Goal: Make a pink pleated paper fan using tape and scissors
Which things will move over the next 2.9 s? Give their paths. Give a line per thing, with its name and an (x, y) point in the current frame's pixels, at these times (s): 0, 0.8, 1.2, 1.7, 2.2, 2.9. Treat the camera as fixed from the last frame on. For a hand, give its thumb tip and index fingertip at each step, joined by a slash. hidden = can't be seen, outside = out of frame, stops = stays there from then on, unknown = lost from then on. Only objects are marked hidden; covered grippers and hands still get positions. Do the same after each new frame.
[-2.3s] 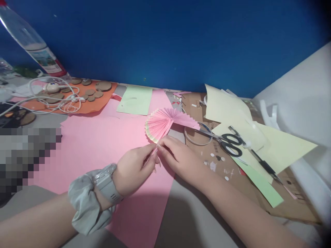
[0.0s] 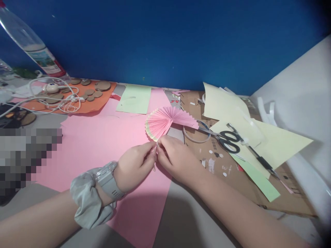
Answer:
small white piece of tape: hidden hidden (169, 134) (165, 137) (154, 144) (155, 147)
left hand: (156, 151)/(155, 160) (157, 151)/(155, 160) (157, 147)/(159, 153) (153, 140)/(156, 151) (155, 143)/(159, 156) (156, 145)/(158, 155)
right hand: (160, 147)/(163, 154) (158, 146)/(164, 153) (172, 137)/(174, 144) (167, 139)/(161, 137) (162, 145)/(155, 142) (161, 144)/(157, 143)

